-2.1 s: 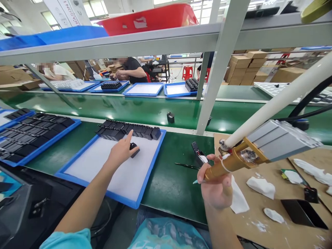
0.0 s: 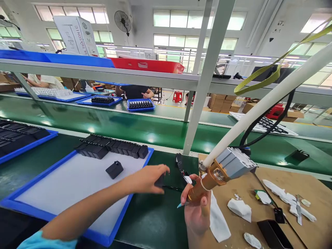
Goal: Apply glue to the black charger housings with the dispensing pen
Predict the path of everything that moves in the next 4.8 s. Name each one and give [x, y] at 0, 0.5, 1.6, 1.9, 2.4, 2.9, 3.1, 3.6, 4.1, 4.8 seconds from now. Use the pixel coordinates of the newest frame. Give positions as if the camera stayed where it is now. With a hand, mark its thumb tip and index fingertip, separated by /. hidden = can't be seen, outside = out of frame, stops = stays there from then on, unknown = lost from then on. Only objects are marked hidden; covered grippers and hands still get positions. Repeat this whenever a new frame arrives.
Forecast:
gold glue dispensing pen: [212, 178] [212, 178] [216, 180] [211, 179] [199, 172] [198, 174] [197, 174] [194, 173] [199, 174] [213, 179]
black charger housing: [161, 180] [149, 217] [157, 205] [157, 197] [154, 201] [154, 201] [154, 200] [158, 204] [157, 203] [161, 201]
left hand: [162, 191]/[170, 175] [158, 229]/[161, 201] [164, 212]/[164, 199] [163, 205]/[161, 193] [161, 208]/[158, 197] [161, 209]/[159, 196] [159, 207]/[159, 194] [165, 211]/[164, 195] [161, 211]/[162, 197] [167, 204]/[168, 199]
right hand: [204, 195]/[198, 182] [203, 194]/[199, 178] [205, 195]/[201, 177] [197, 192]/[195, 173] [185, 185]/[184, 166] [187, 187]/[183, 168] [186, 186]/[182, 167] [179, 187]/[174, 174] [191, 187]/[182, 169] [206, 190]/[197, 174]

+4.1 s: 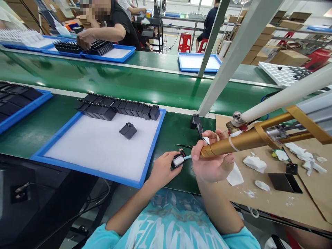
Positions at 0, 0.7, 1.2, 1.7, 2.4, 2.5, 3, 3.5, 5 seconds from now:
gold glue dispensing pen: [246, 140] [258, 145] [258, 146] [254, 146] [253, 144] [253, 144] [255, 141] [252, 140] [254, 145]
black charger housing: [128, 131] [128, 131] [128, 131] [128, 131] [117, 116] [115, 112] hidden hidden hidden
black charger housing: [178, 160] [181, 162] [183, 160] [156, 141] [125, 120] [123, 116] hidden hidden hidden
left hand: [180, 165]/[180, 154] [186, 160]/[187, 156] [185, 162]/[188, 158] [166, 149]/[165, 140] [128, 124]/[126, 115] [125, 120]/[122, 110] [161, 120]/[160, 106] [195, 127]/[200, 114] [183, 117]/[186, 116]
right hand: [232, 153]/[216, 132] [246, 155]/[233, 138] [245, 156]/[232, 138] [247, 158]/[233, 138] [246, 156]/[233, 137] [244, 155]/[233, 137] [244, 156]/[229, 140] [242, 154]/[232, 140] [243, 160]/[229, 143]

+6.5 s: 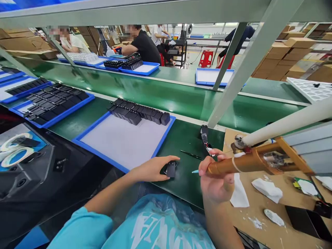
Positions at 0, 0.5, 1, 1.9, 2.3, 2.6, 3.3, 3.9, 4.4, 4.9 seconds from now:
gold glue dispensing pen: [249, 163] [241, 161] [235, 154] [233, 154] [229, 152] [228, 153] [246, 154] stops
black charger housing: [171, 169] [167, 169] [169, 166] [171, 167] [174, 165] [175, 166] [176, 165] [179, 167] [178, 169] [178, 171]
left hand: [168, 180]/[180, 161] [174, 176]/[171, 156] [177, 174]/[176, 159] [179, 174]/[177, 165] [183, 171]/[182, 161] [186, 172]/[185, 160] [175, 160]/[182, 155] [184, 170]/[186, 167] [182, 170]/[185, 167] [177, 173]/[182, 162]
right hand: [230, 175]/[219, 158] [222, 173]/[214, 157] [213, 164]/[215, 148] [215, 164]/[208, 146] [210, 163]/[207, 140] [207, 163]/[200, 152] [234, 166]/[225, 145] stops

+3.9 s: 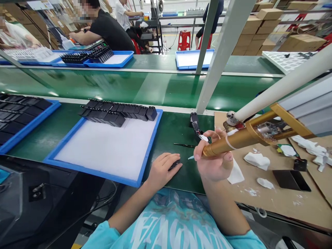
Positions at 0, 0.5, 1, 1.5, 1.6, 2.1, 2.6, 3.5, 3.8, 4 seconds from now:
gold glue dispensing pen: [241, 138] [241, 139] [241, 138] [242, 135] [242, 135] [240, 136] [240, 137] [226, 137] stops
black charger housing: [174, 164] [173, 165] [175, 165] [128, 133] [126, 137] stops
black charger housing: [194, 118] [194, 118] [194, 118] [194, 118] [194, 118] [181, 120] [165, 163] [168, 165] stops
left hand: [180, 163]/[182, 159] [178, 164]/[181, 159] [175, 167]/[177, 155] [140, 128]/[132, 113] [163, 127]/[160, 111] [181, 129]/[181, 116] [168, 174]/[172, 151] [174, 166]/[169, 156] stops
right hand: [229, 151]/[218, 132] [229, 152]/[218, 133] [229, 152]/[218, 133] [233, 149]/[222, 134] [232, 149]/[222, 135] [231, 150]/[223, 135] [226, 152]/[217, 136] [205, 152]/[200, 129] [206, 153]/[197, 141] [209, 155]/[199, 132]

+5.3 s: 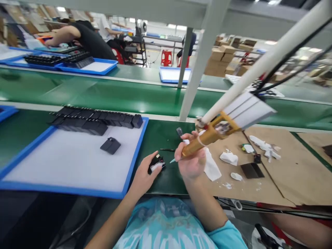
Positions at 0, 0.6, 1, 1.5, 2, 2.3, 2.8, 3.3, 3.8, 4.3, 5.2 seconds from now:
gold glue dispensing pen: [209, 136] [214, 138] [215, 138] [215, 139] [217, 139] [215, 138] [215, 138] [216, 137] [214, 139] [212, 140] [216, 138]
black charger housing: [110, 145] [110, 145] [110, 145] [110, 145] [110, 145] [110, 143] [103, 150] [110, 127] hidden hidden hidden
black charger housing: [157, 165] [157, 164] [160, 164] [164, 164] [134, 152] [115, 147] [103, 151] [112, 128] hidden hidden hidden
black charger housing: [277, 109] [277, 109] [277, 109] [277, 109] [277, 109] [277, 109] [277, 109] [277, 109] [277, 109] [173, 99] [156, 177]
left hand: [159, 165]/[158, 154] [152, 158]/[158, 152] [164, 165]/[166, 160] [167, 168]/[167, 161] [142, 154]/[139, 146] [123, 148]/[121, 140] [99, 142]/[109, 138] [122, 131]/[118, 121] [128, 122]/[120, 109] [177, 109]/[172, 96] [162, 194]/[159, 153]
right hand: [204, 151]/[193, 136] [209, 150]/[200, 134] [209, 151]/[201, 136] [209, 152]/[200, 136] [210, 152]/[202, 136] [210, 152]/[201, 136] [211, 151]/[201, 135] [210, 151]/[202, 135] [209, 151]/[202, 135] [210, 156]/[200, 147] [208, 153]/[202, 138]

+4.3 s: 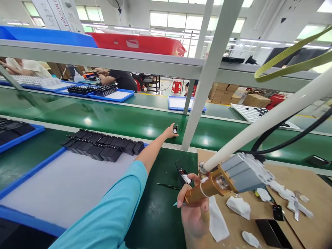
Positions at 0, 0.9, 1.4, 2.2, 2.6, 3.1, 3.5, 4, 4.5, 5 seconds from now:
gold glue dispensing pen: [210, 186] [214, 184] [213, 185] [198, 186] [200, 187] [194, 186] [190, 190] [203, 184] [214, 186] [213, 189]
black charger housing: [175, 129] [144, 226] [144, 231] [147, 217] [147, 218] [147, 213] [150, 210] [151, 209] [154, 205] [155, 210]
left hand: [180, 136]/[176, 123] outside/[155, 188] outside/[153, 201] [152, 221]/[148, 207] [152, 223]/[148, 211] [154, 217]/[149, 206] [161, 214]/[155, 203] [156, 217]/[156, 196] [157, 205]/[162, 189] [159, 204]/[163, 197]
right hand: [207, 208]/[196, 193] [204, 203]/[199, 181] [204, 204]/[198, 181] [184, 205]/[182, 177] [185, 203]/[179, 189] [180, 204]/[177, 177] [175, 206]/[169, 191] [196, 201]/[187, 175] [207, 200]/[198, 178] [207, 202]/[196, 187]

